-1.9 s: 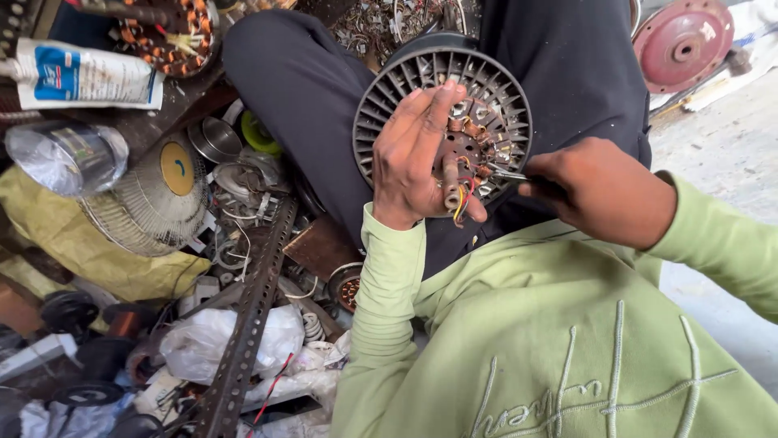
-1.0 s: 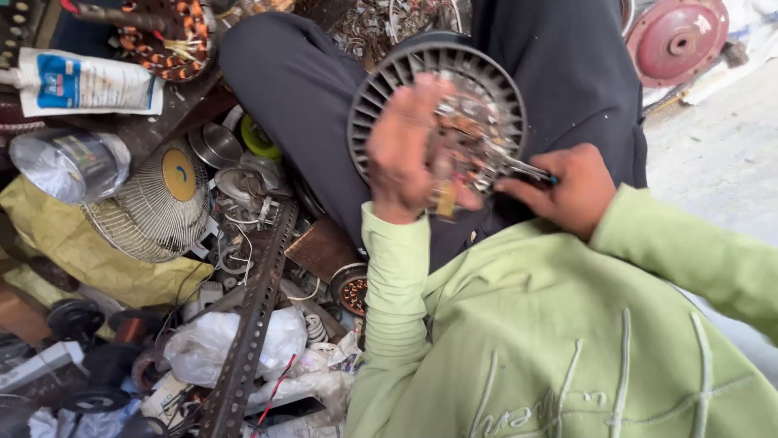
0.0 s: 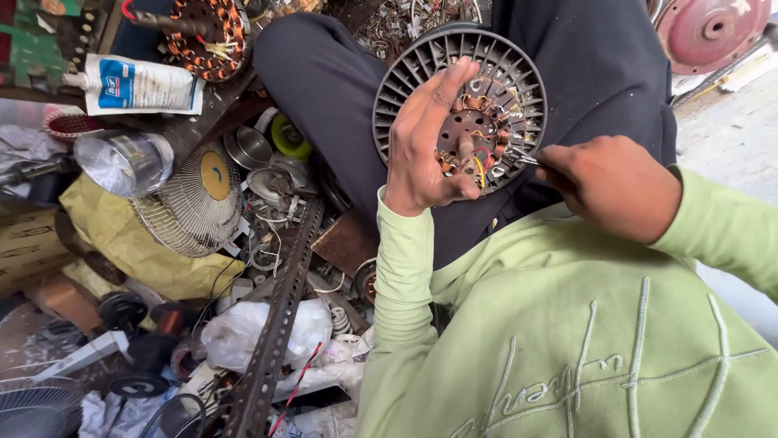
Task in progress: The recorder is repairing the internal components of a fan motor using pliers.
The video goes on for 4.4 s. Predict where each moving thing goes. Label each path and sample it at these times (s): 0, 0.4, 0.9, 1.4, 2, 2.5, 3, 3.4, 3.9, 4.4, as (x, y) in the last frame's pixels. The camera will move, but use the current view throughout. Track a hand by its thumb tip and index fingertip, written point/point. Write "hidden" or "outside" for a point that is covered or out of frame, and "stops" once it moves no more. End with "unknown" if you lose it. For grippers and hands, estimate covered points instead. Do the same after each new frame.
fan motor stator with copper coils: (468, 137) (457, 146) (443, 158) (450, 160) (463, 146) (461, 151) (454, 153) (450, 158) (447, 160) (456, 159)
blue-handled pliers: (532, 159) (524, 162) (540, 179) (535, 183) (531, 192) (541, 178) (537, 178) (526, 181) (530, 183) (522, 179)
left hand: (477, 190)/(458, 58) (484, 182)/(452, 71) (466, 195)/(438, 78) (472, 197)/(438, 83) (474, 178)/(437, 79) (470, 190)/(431, 80) (469, 194)/(435, 85) (469, 194)/(433, 87) (465, 200)/(430, 91) (471, 182)/(431, 94)
right hand: (547, 184)/(549, 171) (532, 185)/(546, 179) (541, 211)/(527, 195) (523, 234)/(550, 216) (524, 209)/(535, 198) (557, 200)/(556, 180) (551, 200)/(559, 186) (530, 201)/(541, 188) (529, 231)/(522, 205) (510, 208)/(527, 191)

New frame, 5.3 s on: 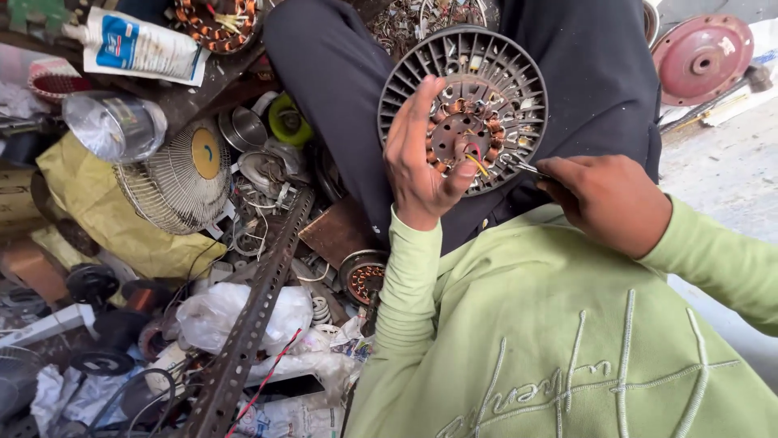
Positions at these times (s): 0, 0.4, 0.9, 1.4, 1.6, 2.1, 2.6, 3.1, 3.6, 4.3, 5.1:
fan motor stator with copper coils: (462, 137) (464, 133) (464, 137) (466, 136) (477, 135) (485, 140) (480, 144) (479, 148) (483, 138) (467, 142) (438, 161)
blue-handled pliers: (531, 168) (531, 153) (550, 164) (546, 165) (547, 169) (534, 169) (534, 163) (538, 170) (548, 186) (546, 167) (534, 163)
left hand: (473, 164)/(427, 76) (482, 164)/(470, 62) (486, 163)/(470, 61) (484, 169)/(466, 64) (494, 174)/(471, 61) (498, 169)/(470, 68) (484, 172)/(468, 74) (483, 181)/(466, 78) (479, 173)/(469, 63) (472, 172)/(459, 71) (452, 188)/(431, 84)
right hand: (544, 192)/(541, 172) (544, 178)/(553, 169) (550, 183)/(556, 159) (542, 208)/(550, 194) (534, 203)/(548, 188) (526, 189)/(552, 182) (565, 187)/(556, 173) (547, 206)/(543, 195) (528, 204)/(552, 197) (562, 188)/(562, 170) (529, 184)/(539, 163)

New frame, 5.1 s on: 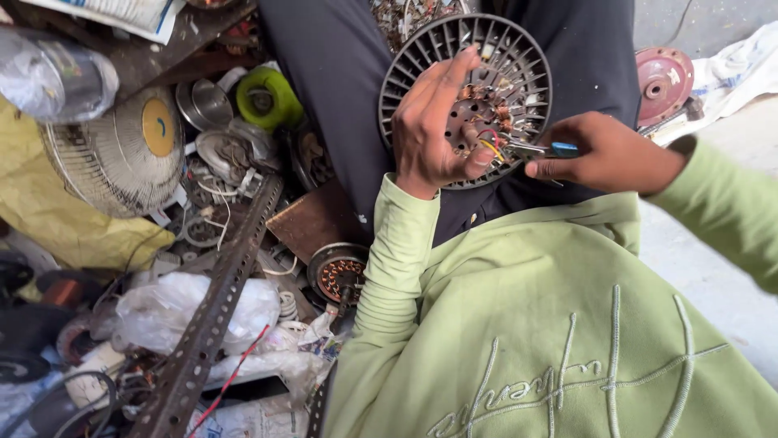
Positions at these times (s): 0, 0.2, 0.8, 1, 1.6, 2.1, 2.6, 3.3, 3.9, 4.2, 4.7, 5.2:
fan motor stator with copper coils: (472, 124) (477, 124) (488, 121) (473, 131) (474, 140) (467, 144) (470, 130) (475, 110) (486, 110) (485, 109) (496, 118) (503, 121)
blue-handled pliers: (535, 148) (533, 154) (535, 160) (543, 161) (537, 175) (531, 171) (541, 163) (558, 148) (563, 146) (562, 147) (570, 148) (581, 150)
left hand: (493, 149)/(467, 44) (496, 151)/(469, 48) (505, 143)/(475, 49) (485, 154)/(448, 73) (497, 163)/(457, 75) (494, 162)/(478, 82) unknown
right hand: (532, 168)/(537, 150) (534, 190)/(524, 176) (523, 183)/(544, 179) (540, 182)/(556, 175) (536, 189)/(553, 187) (539, 195)/(554, 190) (724, 191)/(718, 175) (570, 170)/(575, 177) (572, 167)/(585, 177) (567, 168)/(582, 166) (574, 166)/(592, 164) (580, 185)/(571, 144)

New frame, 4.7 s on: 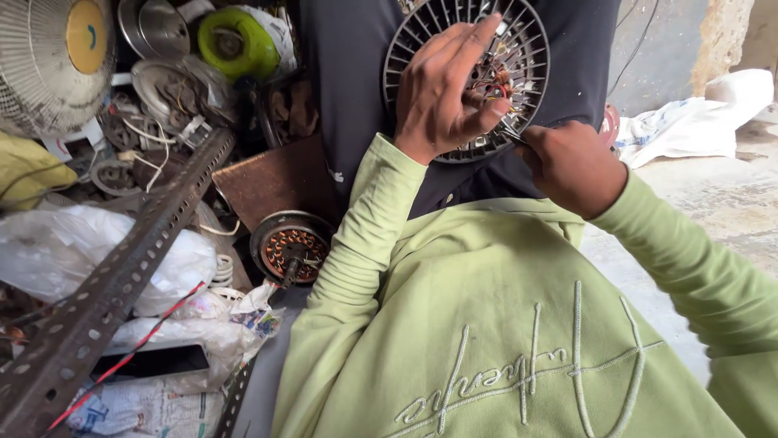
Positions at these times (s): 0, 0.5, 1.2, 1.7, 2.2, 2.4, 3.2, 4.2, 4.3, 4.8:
fan motor stator with copper coils: (483, 85) (490, 89) (494, 97) (495, 97) (497, 96) (497, 96) (517, 93) (531, 72) (531, 76) (541, 75)
blue-handled pliers: (515, 136) (522, 140) (516, 148) (518, 153) (515, 152) (517, 151) (509, 150) (515, 133) stops
left hand: (510, 105)/(493, 10) (515, 112)/(495, 7) (522, 122)/(500, 17) (519, 129)/(501, 21) (520, 130)/(505, 19) (520, 131)/(504, 21) (546, 138)/(514, 54) (551, 101)/(515, 4) (552, 101)/(516, 3) (559, 90)/(522, 4)
right hand: (517, 153)/(530, 154) (519, 170)/(514, 134) (524, 179)/(500, 169) (523, 189)/(496, 173) (519, 189)/(491, 172) (516, 187)/(493, 176) (493, 178)/(500, 164) (522, 161)/(512, 147) (520, 163)/(504, 147) (497, 169)/(515, 165)

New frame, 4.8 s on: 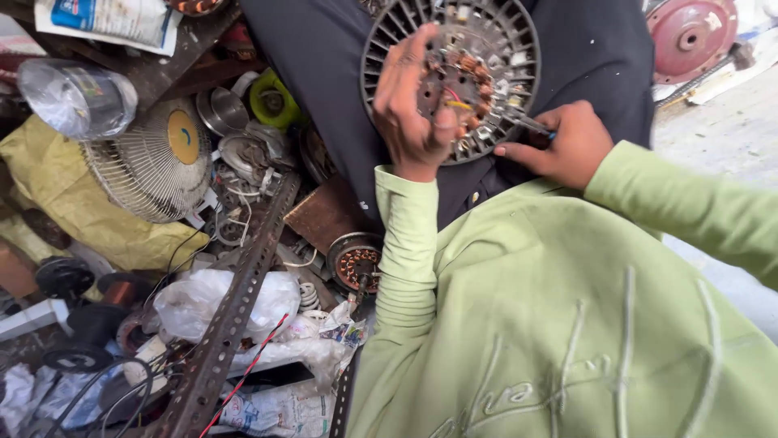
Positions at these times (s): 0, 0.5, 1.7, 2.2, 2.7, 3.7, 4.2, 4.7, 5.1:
fan motor stator with copper coils: (453, 90) (454, 101) (441, 108) (440, 113) (437, 96) (445, 106) (437, 106) (442, 108) (445, 113)
blue-handled pliers: (525, 120) (527, 118) (526, 126) (532, 127) (532, 119) (518, 125) (540, 127) (538, 122) (539, 139)
left hand: (454, 108)/(427, 26) (455, 118)/(430, 34) (452, 124)/(428, 35) (452, 128)/(426, 39) (444, 130)/(415, 37) (461, 137)/(455, 29) (458, 137)/(441, 26) (466, 136)/(448, 26) (470, 150)/(449, 35)
right hand: (506, 160)/(535, 149) (543, 145)/(538, 119) (526, 138)/(527, 129) (537, 167)/(526, 153) (522, 145)/(542, 140) (529, 142)/(528, 135) (538, 145)/(541, 133) (545, 151)/(537, 147) (532, 181)/(550, 168)

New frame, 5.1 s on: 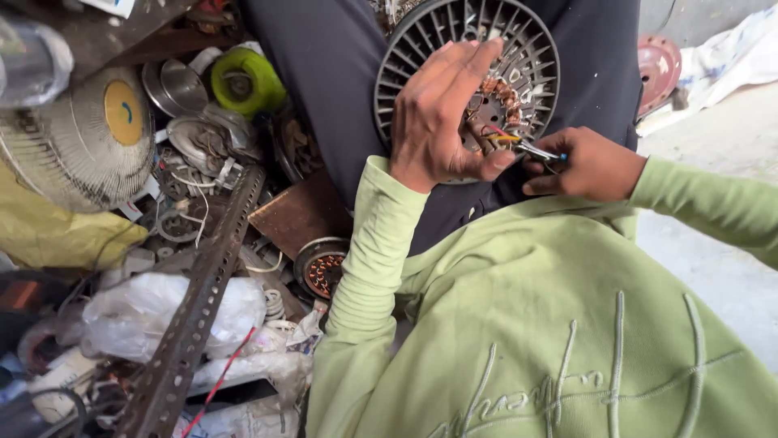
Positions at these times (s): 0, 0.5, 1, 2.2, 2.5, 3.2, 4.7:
fan motor stator with copper coils: (485, 114) (496, 102) (483, 118) (484, 125) (483, 120) (478, 134) (470, 145)
blue-handled pliers: (537, 152) (511, 166) (538, 142) (530, 148) (519, 143) (534, 156) (523, 165)
left hand: (515, 153)/(492, 36) (506, 143)/(489, 38) (499, 144)/(469, 46) (509, 155)/(479, 46) (510, 151)/(479, 43) (498, 158)/(456, 53) (495, 175)/(482, 67)
right hand: (531, 192)/(546, 180) (515, 188)/(529, 176) (550, 162)/(550, 139) (531, 190)/(520, 164) (518, 174)/(529, 162) (543, 177)/(542, 155) (526, 206)/(527, 191)

